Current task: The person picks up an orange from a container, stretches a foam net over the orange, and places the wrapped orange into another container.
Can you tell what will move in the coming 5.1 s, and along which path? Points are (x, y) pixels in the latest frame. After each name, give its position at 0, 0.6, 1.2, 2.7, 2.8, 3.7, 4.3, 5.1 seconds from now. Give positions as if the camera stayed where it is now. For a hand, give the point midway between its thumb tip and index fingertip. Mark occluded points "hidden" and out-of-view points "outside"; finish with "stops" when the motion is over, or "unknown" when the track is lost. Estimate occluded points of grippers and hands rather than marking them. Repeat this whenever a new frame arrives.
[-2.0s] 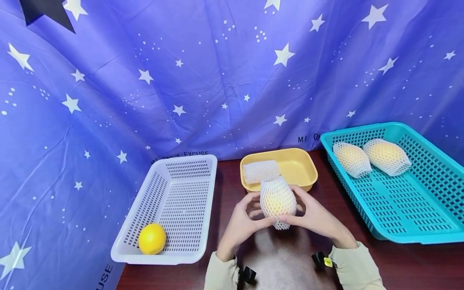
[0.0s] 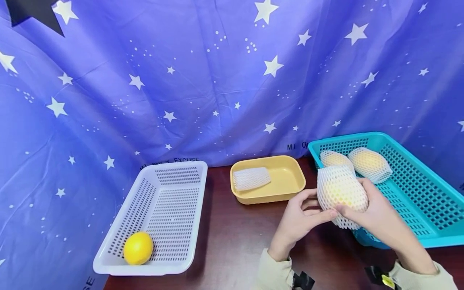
large yellow fruit in white foam net: (342, 196) (366, 191) (376, 190) hidden (367, 206) (370, 200) (378, 204) (378, 204)
left hand: (337, 203) (345, 205) (354, 210) (354, 210) (354, 210) (332, 206) (303, 206) (273, 211)
right hand: (349, 193) (374, 190) (388, 189) unknown

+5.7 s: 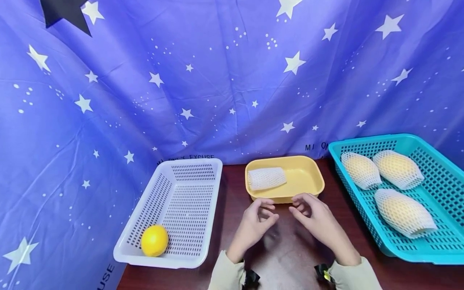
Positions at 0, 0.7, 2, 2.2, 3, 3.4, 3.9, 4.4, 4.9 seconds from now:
left hand: (283, 211) (260, 207) (196, 206) (190, 211) (174, 226) (173, 232) (172, 234) (171, 234) (171, 229)
right hand: (297, 205) (262, 207) (222, 215) (220, 216) (219, 218) stops

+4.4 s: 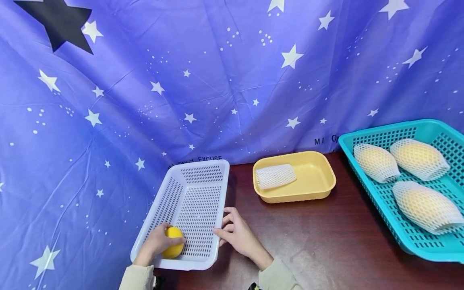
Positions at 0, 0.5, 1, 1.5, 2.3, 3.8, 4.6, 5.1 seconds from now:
orange: (171, 242) (171, 237) (178, 226) (186, 221) (204, 221) (243, 219) (269, 215) (274, 220)
left hand: (182, 235) (182, 231) (188, 219) (197, 213) (217, 216) (258, 218) (282, 215) (286, 219)
right hand: (223, 221) (223, 221) (223, 221) (224, 222) (225, 213) (257, 216) (283, 213) (286, 218)

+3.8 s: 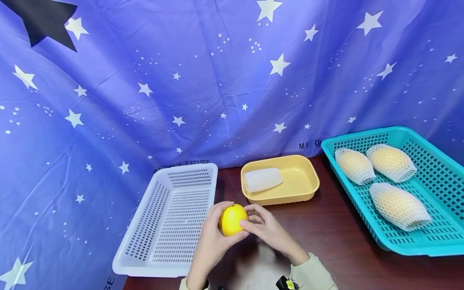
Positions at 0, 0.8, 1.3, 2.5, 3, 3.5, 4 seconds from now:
orange: (233, 221) (259, 217) (263, 221) (275, 227) stops
left hand: (248, 219) (271, 216) (274, 220) (287, 230) stops
right hand: (246, 218) (271, 214) (274, 219) (285, 228) (289, 225) (282, 201) (269, 183)

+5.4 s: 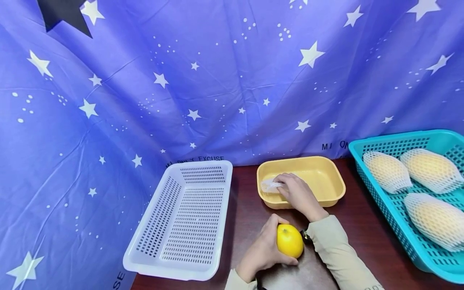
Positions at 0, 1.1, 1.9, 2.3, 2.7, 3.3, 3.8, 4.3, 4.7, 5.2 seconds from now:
orange: (289, 241) (291, 241) (298, 247) stops
white foam net sleeve: (274, 186) (292, 187) (303, 200) (305, 201) (301, 202) (294, 198) (287, 200) (303, 221) (305, 225) (297, 230)
left hand: (299, 244) (302, 245) (312, 250) (313, 245) (307, 229) (282, 213) (276, 204) (292, 216) (294, 217) (295, 221)
right hand: (282, 185) (303, 186) (318, 195) (320, 195) (317, 196) (317, 198) (324, 195) unknown

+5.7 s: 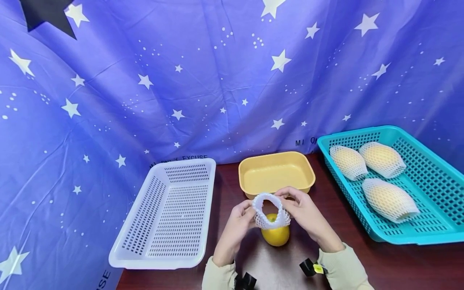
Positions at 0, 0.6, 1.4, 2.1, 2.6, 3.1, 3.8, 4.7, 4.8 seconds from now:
white foam net sleeve: (270, 212) (272, 216) (272, 215) (272, 215) (273, 215) (273, 214) (273, 214) (274, 220) (274, 221)
left hand: (267, 209) (264, 214) (264, 222) (263, 223) (264, 224) (264, 214) (278, 221) (277, 229) (276, 231)
right hand: (281, 198) (285, 205) (287, 212) (290, 216) (293, 218) (292, 217) (288, 209) (286, 224) (286, 225)

